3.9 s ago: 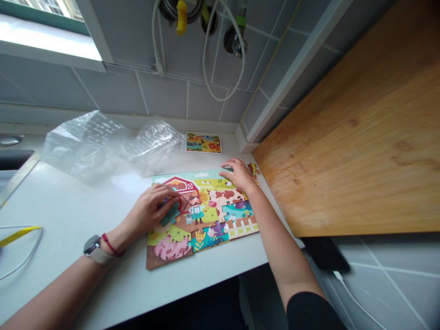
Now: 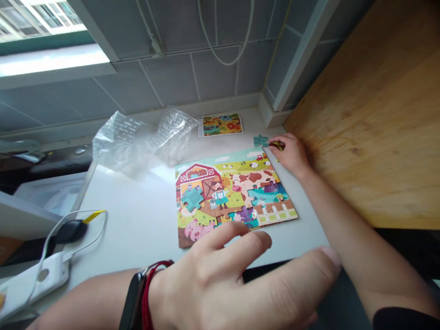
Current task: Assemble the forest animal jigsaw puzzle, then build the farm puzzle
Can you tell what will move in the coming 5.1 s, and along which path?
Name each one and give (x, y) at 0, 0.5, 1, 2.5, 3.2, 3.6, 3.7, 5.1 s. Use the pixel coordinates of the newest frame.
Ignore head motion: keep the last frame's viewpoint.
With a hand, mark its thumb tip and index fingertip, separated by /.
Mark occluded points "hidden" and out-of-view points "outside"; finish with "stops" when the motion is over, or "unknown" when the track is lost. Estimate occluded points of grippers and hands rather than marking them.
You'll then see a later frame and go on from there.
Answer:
brown and yellow-green puzzle piece: (277, 144) (277, 145) (278, 144) (280, 147) (280, 147) (280, 159) (265, 174) (235, 221)
right hand: (270, 146)/(267, 143) (269, 146)/(267, 142) (269, 146)/(267, 143) (273, 150)/(276, 142) (273, 148)/(277, 143) (275, 158)/(279, 155) (262, 184)/(264, 175) (249, 236)/(250, 230)

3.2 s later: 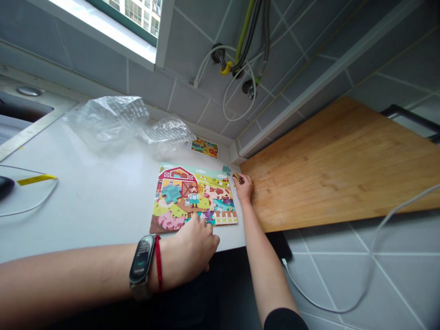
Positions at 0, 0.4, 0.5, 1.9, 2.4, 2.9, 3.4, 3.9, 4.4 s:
brown and yellow-green puzzle piece: (238, 178) (239, 184) (233, 189) (212, 212) (214, 213) (222, 198) (225, 197) (226, 204) (222, 209)
left hand: (208, 267)/(208, 242) (210, 259)/(207, 238) (217, 225)/(208, 217) (207, 196)/(208, 199) (204, 196)/(206, 200) (211, 207)/(218, 192) (220, 198)/(221, 192) (223, 204)/(224, 199) (211, 206)/(226, 199)
right hand: (235, 177)/(237, 175) (237, 182)/(238, 182) (230, 194)/(232, 189) (220, 221)/(219, 219) (223, 219)/(223, 214) (229, 219)/(228, 205) (229, 221)/(228, 205) (236, 213)/(235, 206) (230, 215)/(233, 204)

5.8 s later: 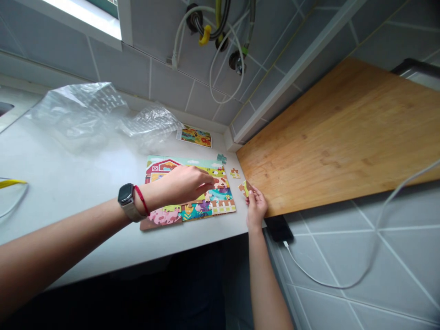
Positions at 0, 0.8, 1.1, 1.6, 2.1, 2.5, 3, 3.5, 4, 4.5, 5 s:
brown and yellow-green puzzle piece: (245, 190) (239, 190) (239, 190) (237, 190) (212, 196) (209, 191) (209, 189) (216, 188) (232, 194) (228, 204) (227, 203)
left hand: (209, 185)/(208, 190) (204, 215)/(202, 217) (198, 202)/(208, 205) (190, 211)/(201, 203) (203, 194)/(203, 198) (201, 190)/(201, 196) (206, 182)/(201, 188) (197, 176)/(199, 178) (183, 183)/(186, 177) (175, 185)/(182, 185) (179, 183)/(187, 184)
right hand: (249, 190)/(250, 187) (247, 190)/(244, 185) (246, 190)/(243, 186) (243, 190)/(241, 187) (210, 198)/(206, 192) (219, 187)/(214, 186) (208, 201)/(218, 181) (215, 201)/(225, 181) (231, 203)/(237, 188) (229, 210)/(230, 195) (230, 210)/(230, 193)

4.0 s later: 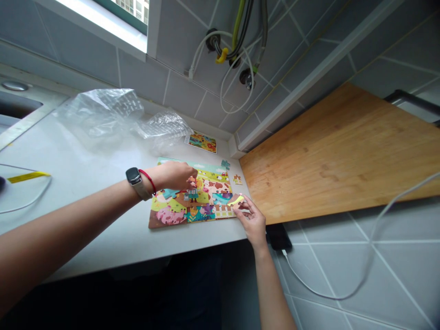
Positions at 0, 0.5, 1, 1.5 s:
brown and yellow-green puzzle piece: (236, 200) (231, 210) (231, 209) (226, 210)
right hand: (235, 208)/(240, 194) (233, 216)/(234, 201) (233, 215)/(234, 199) (229, 219)/(229, 201)

